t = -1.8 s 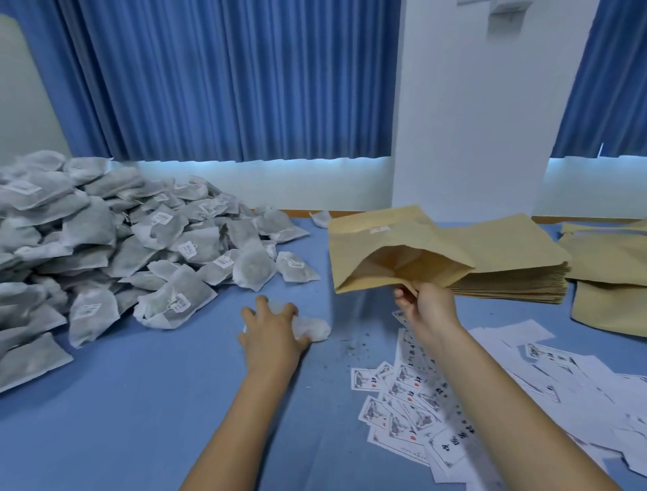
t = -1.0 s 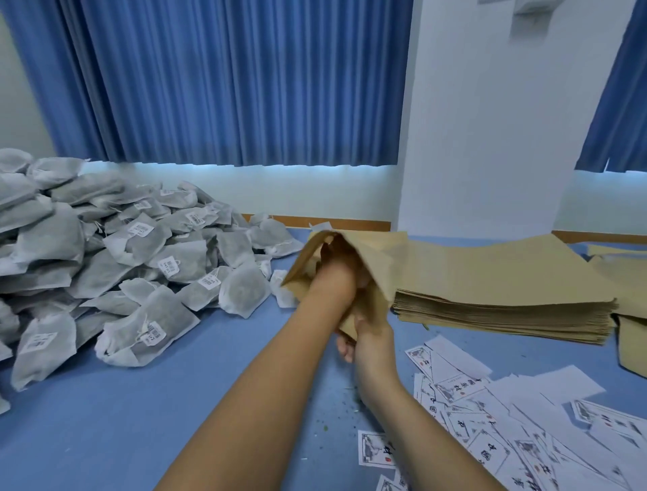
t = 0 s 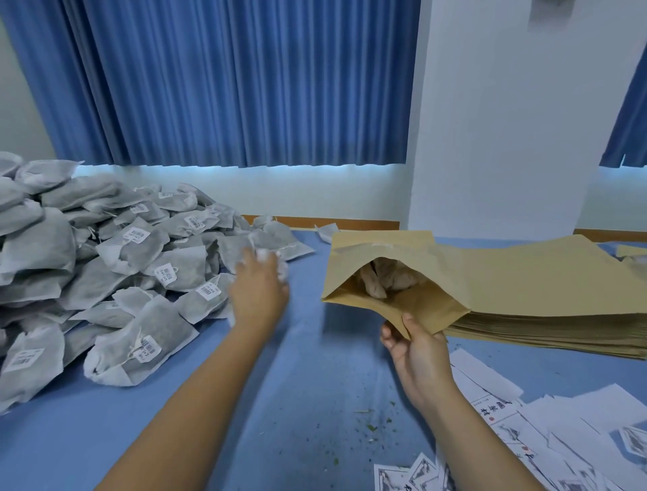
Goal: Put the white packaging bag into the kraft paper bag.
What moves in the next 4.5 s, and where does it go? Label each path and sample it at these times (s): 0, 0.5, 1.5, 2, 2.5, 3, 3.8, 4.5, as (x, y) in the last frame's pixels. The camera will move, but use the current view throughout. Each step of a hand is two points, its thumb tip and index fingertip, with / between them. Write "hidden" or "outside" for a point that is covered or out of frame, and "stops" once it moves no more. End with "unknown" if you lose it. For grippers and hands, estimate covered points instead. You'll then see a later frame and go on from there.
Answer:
kraft paper bag with white sticker: (390, 277) (380, 277) (521, 322) (528, 319) (490, 299) (494, 311) (444, 328) (415, 336)
bunch of white sachets: (259, 278) (249, 320) (350, 378) (440, 439) (639, 425) (535, 366) hidden hidden
left hand: (277, 283)/(270, 268) (260, 325)/(252, 298) (346, 379)/(343, 345) (444, 394)/(440, 366) (562, 353)/(571, 361) (474, 318)/(465, 307) (400, 372)/(418, 324) (390, 372)/(398, 364)
right hand: (402, 311)/(398, 302) (395, 311)/(390, 306) (538, 377)/(524, 371) (541, 378)/(522, 371) (516, 372)/(499, 356) (499, 387)/(468, 362) (503, 450)/(489, 357) (561, 373)/(562, 363)

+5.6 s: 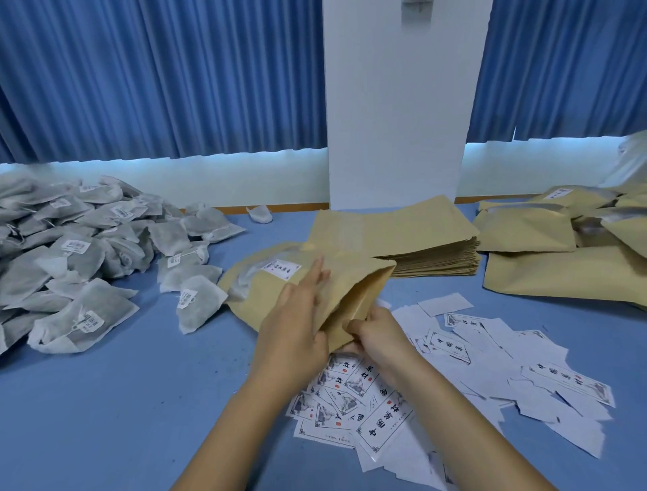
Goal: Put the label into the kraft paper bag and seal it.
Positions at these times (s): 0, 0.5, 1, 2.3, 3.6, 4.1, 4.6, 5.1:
kraft paper bag with white sticker: (303, 289) (304, 291) (303, 279) (316, 277) (329, 281) (343, 277) (362, 275) (346, 271)
left hand: (313, 330)/(327, 258) (361, 333)/(363, 333) (309, 295)/(322, 285) (311, 312)/(300, 307) (328, 318)/(324, 314) (322, 310)/(318, 309) (325, 313)/(328, 320) (301, 300)/(303, 313)
right hand: (345, 325)/(336, 317) (354, 301)/(352, 314) (329, 305)/(323, 296) (359, 308)/(366, 309) (336, 317)/(344, 306) (336, 316)/(345, 309) (335, 316)/(342, 316) (384, 289)/(395, 294)

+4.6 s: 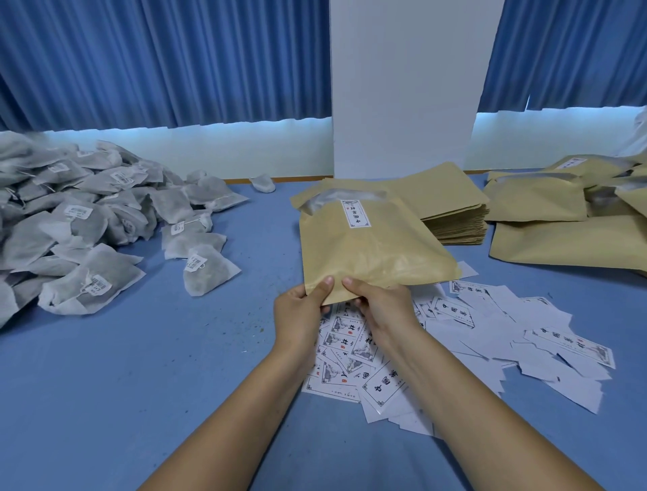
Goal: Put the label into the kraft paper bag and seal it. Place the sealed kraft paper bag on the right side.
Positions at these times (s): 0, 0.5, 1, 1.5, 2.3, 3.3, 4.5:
kraft paper bag with white sticker: (367, 243) (351, 239) (344, 244) (451, 196) (571, 181) stops
plain kraft paper bag: (425, 190) (425, 190) (425, 190) (425, 190) (432, 192) (385, 214) (339, 225)
left hand: (332, 277)/(334, 284) (307, 265)/(310, 277) (312, 271)/(313, 272) (445, 240)/(432, 206) (433, 230)/(432, 208) (384, 285)/(378, 261) (358, 274)/(368, 263)
right hand: (341, 281)/(348, 281) (390, 255)/(402, 260) (411, 281)/(407, 272) (565, 270)/(561, 242) (533, 262)/(526, 260) (379, 262)/(373, 254) (378, 278)/(362, 270)

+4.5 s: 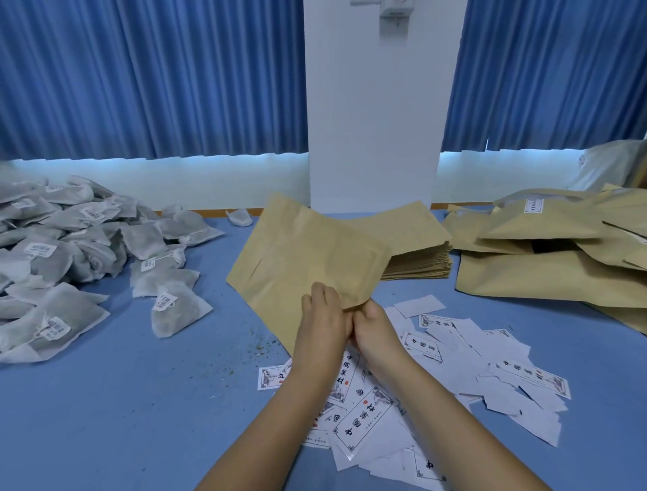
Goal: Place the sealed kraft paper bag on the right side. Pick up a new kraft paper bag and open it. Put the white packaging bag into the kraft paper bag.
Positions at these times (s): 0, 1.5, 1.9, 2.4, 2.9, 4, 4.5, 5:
plain kraft paper bag: (305, 268) (277, 252) (280, 251) (277, 255) (229, 258) (184, 266) (194, 273) (223, 279)
pair of white sachets: (174, 303) (171, 289) (221, 330) (308, 299) hidden hidden hidden hidden
large white sachet: (49, 325) (49, 325) (49, 325) (49, 325) (49, 325) (151, 310) (242, 339) hidden
small white sachet: hidden hidden hidden hidden hidden (124, 292) (141, 307) (141, 307)
left hand: (329, 312)/(339, 300) (202, 293)/(180, 277) (239, 339)/(227, 326) (313, 290)/(305, 307) (272, 284)/(273, 290) (156, 330)/(158, 291) (249, 349)/(248, 290) (266, 283)/(252, 268)
right hand: (349, 314)/(334, 307) (330, 288)/(322, 285) (332, 285)/(325, 281) (320, 289)/(304, 293) (287, 296)/(275, 273) (250, 287)/(244, 282) (237, 299)/(254, 294) (286, 314)/(267, 305)

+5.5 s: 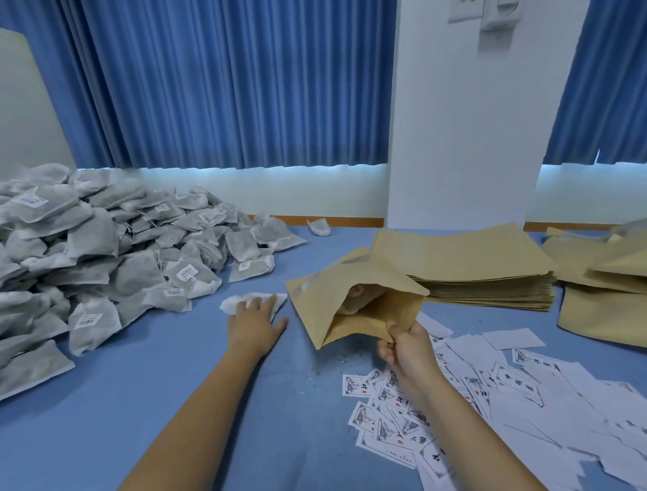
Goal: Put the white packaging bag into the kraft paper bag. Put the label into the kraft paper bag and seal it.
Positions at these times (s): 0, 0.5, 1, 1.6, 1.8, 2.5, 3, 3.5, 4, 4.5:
plain kraft paper bag: (354, 296) (346, 291) (348, 301) (332, 302) (320, 300) (348, 315) (344, 309) (340, 316) (352, 318) (360, 297)
small white sachet: (253, 304) (399, 306) hidden hidden hidden hidden hidden hidden hidden hidden
printed white paper label: hidden hidden hidden (435, 287) (388, 313) hidden hidden hidden hidden hidden
left hand: (285, 319)/(273, 297) (391, 310)/(394, 312) (380, 330)/(376, 314) (349, 306)/(345, 293) (333, 309)/(334, 290) (362, 321)/(369, 308) (368, 321)/(378, 301) (352, 308)/(363, 294) (421, 357)/(424, 383) (355, 312)/(345, 301)
right hand: (390, 323)/(387, 326) (387, 329)/(380, 337) (416, 332)/(400, 307) (446, 301)/(434, 292) (407, 313)/(393, 316) (364, 332)/(357, 315) (362, 340)/(349, 334) (378, 336)/(378, 325) (407, 317)/(403, 321) (403, 312)/(402, 305)

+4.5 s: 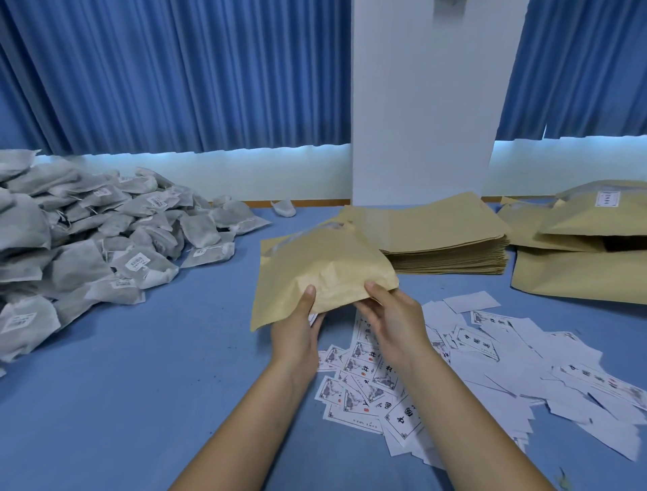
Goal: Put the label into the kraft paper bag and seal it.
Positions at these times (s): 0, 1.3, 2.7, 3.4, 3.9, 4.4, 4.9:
plain kraft paper bag: (321, 271) (322, 268) (317, 276) (297, 277) (304, 291) stops
left hand: (317, 287)/(307, 277) (300, 310)/(308, 299) (289, 310)/(283, 309) (297, 311)/(302, 296) (290, 308)/(290, 299) (313, 317)/(323, 305) (314, 308)/(321, 311)
right hand: (366, 283)/(364, 277) (381, 288)/(381, 289) (364, 286)/(363, 293) (355, 305)/(352, 302) (341, 294)/(342, 296) (341, 307)/(342, 306) (325, 312)/(326, 302)

